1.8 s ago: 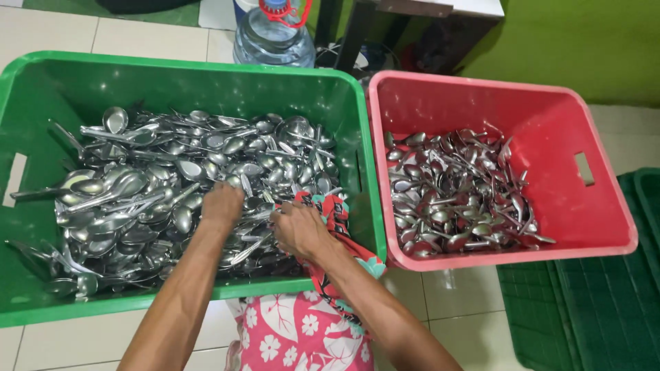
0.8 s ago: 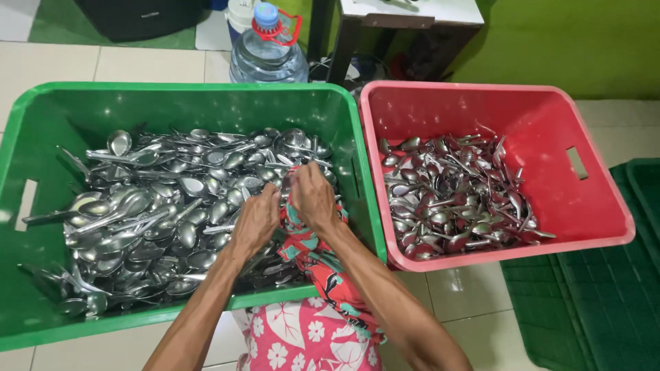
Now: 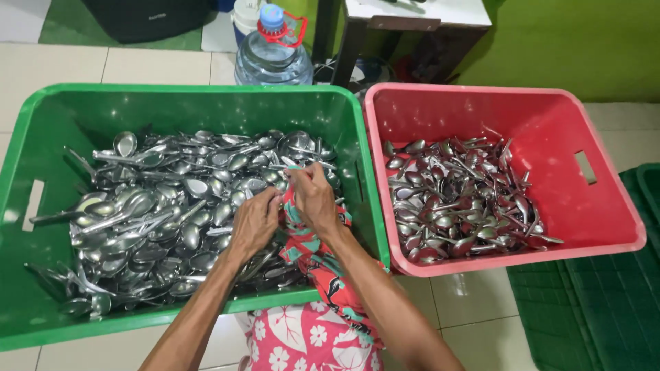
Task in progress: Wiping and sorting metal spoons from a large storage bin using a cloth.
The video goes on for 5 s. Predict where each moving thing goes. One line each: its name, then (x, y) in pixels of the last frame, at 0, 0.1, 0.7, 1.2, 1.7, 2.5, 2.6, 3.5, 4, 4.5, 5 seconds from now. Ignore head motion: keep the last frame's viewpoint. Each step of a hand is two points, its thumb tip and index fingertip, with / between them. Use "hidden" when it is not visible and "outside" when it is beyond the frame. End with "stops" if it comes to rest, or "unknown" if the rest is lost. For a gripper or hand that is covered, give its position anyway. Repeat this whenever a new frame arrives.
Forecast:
red and teal patterned cloth: (312, 253) (312, 252) (312, 248) (314, 257) (330, 256) (324, 267) (324, 266) (317, 263) (318, 257) (315, 265) (314, 264)
metal spoon: (284, 190) (290, 185) (284, 179) (279, 188) (265, 197) (259, 186) (258, 186) (264, 189) (272, 180) (264, 182) (256, 193)
left hand: (277, 199)/(281, 201) (275, 199)/(278, 201) (272, 189)/(279, 182) (281, 176)/(293, 168) (261, 171)/(275, 167) (256, 173)/(252, 179) (258, 176)/(254, 187) (253, 177)/(258, 178) (238, 176)/(238, 172) (257, 175)/(275, 183) (227, 170)/(241, 167)
right hand: (294, 180)/(286, 174) (308, 177)/(302, 172) (312, 169)/(304, 168) (279, 192)/(281, 191) (268, 213)/(262, 192) (272, 193)/(275, 176) (266, 199)/(258, 177) (278, 206)/(289, 206) (310, 177)/(312, 178) (275, 195)/(263, 186) (288, 194)/(280, 188)

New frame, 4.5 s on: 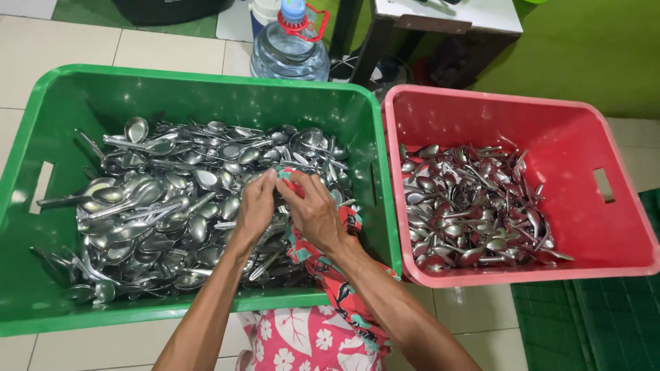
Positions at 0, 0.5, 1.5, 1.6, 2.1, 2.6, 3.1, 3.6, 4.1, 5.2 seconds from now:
red and teal patterned cloth: (324, 268) (323, 266) (318, 263) (322, 266) (324, 263) (336, 280) (324, 270) (326, 265) (325, 266) (322, 255)
metal spoon: (276, 179) (268, 190) (278, 186) (290, 190) (293, 190) (412, 140) hidden hidden hidden hidden
metal spoon: hidden hidden hidden hidden hidden hidden hidden hidden (228, 163) (301, 185)
left hand: (269, 172)/(287, 181) (239, 165)/(254, 163) (265, 180)/(275, 189) (283, 193)/(291, 199) (287, 195)/(290, 194) (395, 194)/(398, 168) (252, 198)/(258, 190) (261, 198)/(260, 196) (221, 183)/(221, 166) (280, 198)/(285, 211)
right hand: (288, 193)/(275, 183) (300, 193)/(292, 186) (305, 193)/(305, 183) (301, 192)/(295, 183) (305, 182)/(300, 177) (336, 197)/(321, 189) (306, 207)/(303, 201) (301, 205)/(300, 202) (305, 196)/(304, 188) (321, 170)/(321, 165)

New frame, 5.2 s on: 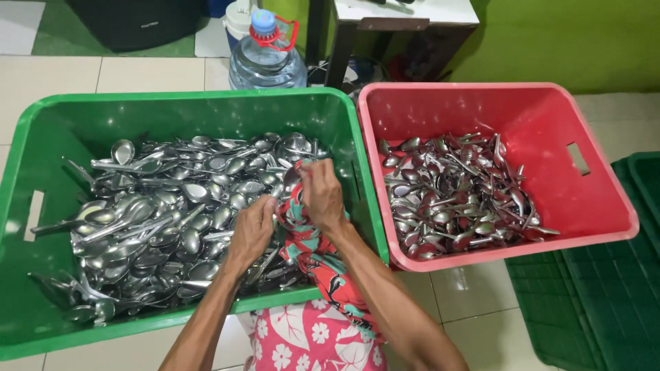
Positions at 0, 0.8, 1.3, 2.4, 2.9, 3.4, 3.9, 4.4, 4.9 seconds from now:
red and teal patterned cloth: (313, 255) (303, 246) (302, 245) (317, 248) (313, 250) (313, 251) (314, 257) stops
metal spoon: (288, 190) (236, 167) (241, 166) (294, 194) (290, 196) (282, 197) (286, 186) (243, 192) (246, 208)
left hand: (268, 204)/(275, 217) (252, 196)/(247, 207) (257, 198)/(251, 204) (285, 207)/(288, 224) (283, 209)/(284, 226) (278, 202)/(283, 223) (277, 201)/(267, 220) (229, 172)/(244, 167) (221, 165)/(250, 164)
right hand: (304, 173)/(304, 169) (287, 204)/(283, 207) (286, 193)/(287, 199) (298, 172)/(299, 183) (299, 171)/(298, 188) (306, 175)/(299, 189) (278, 185)/(281, 205) (259, 220)/(264, 234) (273, 184)/(267, 173)

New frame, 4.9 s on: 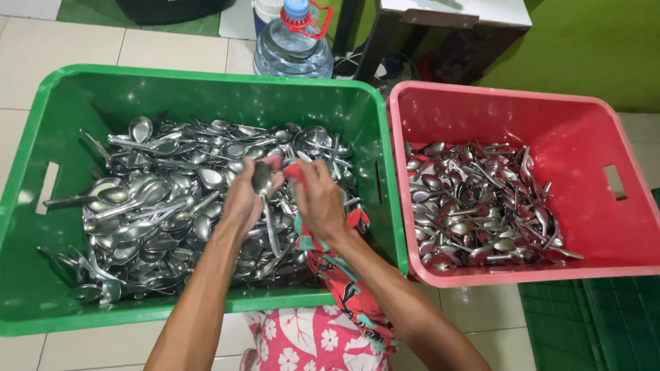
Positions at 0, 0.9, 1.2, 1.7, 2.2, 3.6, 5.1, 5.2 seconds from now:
metal spoon: (266, 202) (301, 151) (318, 128) (310, 141) (291, 163) (285, 218) (263, 180) (262, 180)
left hand: (245, 155)/(274, 156) (227, 153)/(275, 158) (290, 164)/(313, 169) (296, 174)/(300, 173) (284, 185)/(295, 195) (258, 164)/(281, 167) (253, 166)/(245, 159) (264, 170)/(257, 160)
right hand: (298, 180)/(292, 168) (308, 177)/(306, 197) (317, 165)/(313, 178) (313, 165)/(312, 183) (301, 173)/(293, 160) (275, 209)/(289, 223) (302, 184)/(296, 182) (284, 200)/(283, 191)

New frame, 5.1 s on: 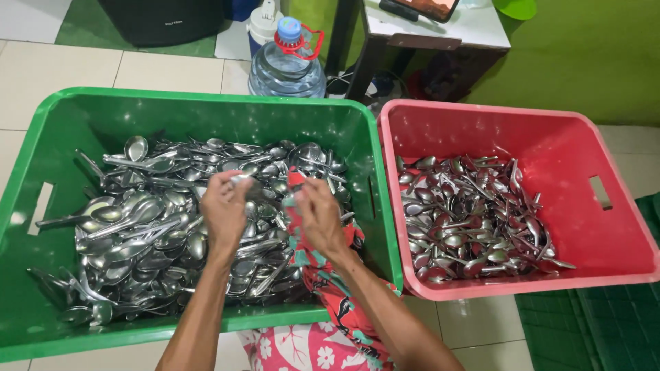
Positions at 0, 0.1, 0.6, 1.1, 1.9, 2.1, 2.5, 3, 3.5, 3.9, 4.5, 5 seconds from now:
red and teal patterned cloth: (324, 274) (328, 282) (324, 276) (324, 276) (323, 278) (322, 277) (321, 284) (320, 259) (320, 257) (321, 260) (320, 253) (320, 249)
metal spoon: (258, 192) (256, 192) (229, 188) (228, 167) (290, 194) (269, 178) (305, 152) hidden hidden hidden hidden hidden
left hand: (248, 178)/(240, 172) (258, 181)/(251, 173) (230, 176)/(208, 165) (239, 183)/(255, 183) (280, 208)/(290, 207) (264, 197)/(276, 193) (320, 182)/(319, 175) (243, 169)/(249, 165) (231, 192)/(233, 193) (233, 190)/(234, 190) (229, 197)/(232, 192) (235, 158)/(237, 168)
right hand: (296, 195)/(290, 193) (278, 211)/(277, 202) (275, 237)/(286, 240) (291, 209)/(290, 203) (298, 198)/(300, 194) (288, 214)/(290, 208) (287, 225)/(286, 219) (320, 190)/(325, 166) (314, 200)/(320, 170) (318, 193)/(318, 174) (310, 189)/(321, 180) (318, 186)/(333, 170)

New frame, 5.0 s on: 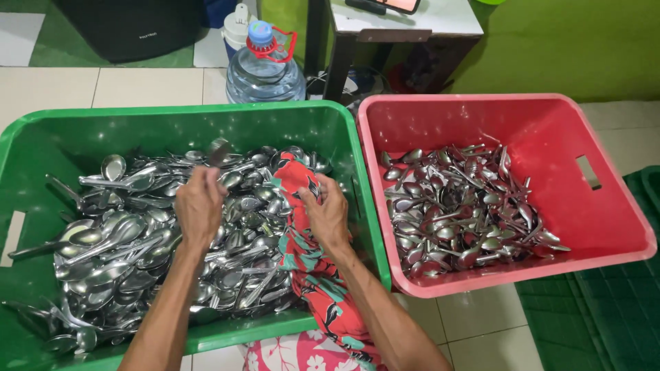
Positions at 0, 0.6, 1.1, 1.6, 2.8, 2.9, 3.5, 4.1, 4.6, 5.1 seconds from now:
red and teal patterned cloth: (310, 258) (314, 274) (315, 282) (318, 271) (309, 267) (310, 266) (310, 279) (314, 263) (313, 267) (305, 269)
metal spoon: (214, 163) (256, 190) (277, 201) (280, 203) (268, 188) (279, 203) (267, 235) (303, 183) (297, 196) (255, 224)
left hand: (216, 173)/(219, 182) (248, 205)/(259, 208) (267, 214)/(276, 226) (254, 213)/(268, 219) (261, 213)/(267, 215) (271, 216)/(275, 219) (257, 198)/(250, 179) (305, 249)/(312, 231) (279, 241)/(273, 206) (242, 192)/(264, 189)
right hand: (302, 195)/(317, 176) (289, 196)/(292, 187) (287, 193)/(282, 190) (308, 188)/(307, 173) (308, 183)/(309, 172) (293, 187)/(302, 170) (268, 208)/(271, 208) (321, 168)/(313, 176) (302, 170)/(304, 182) (281, 203)/(265, 203)

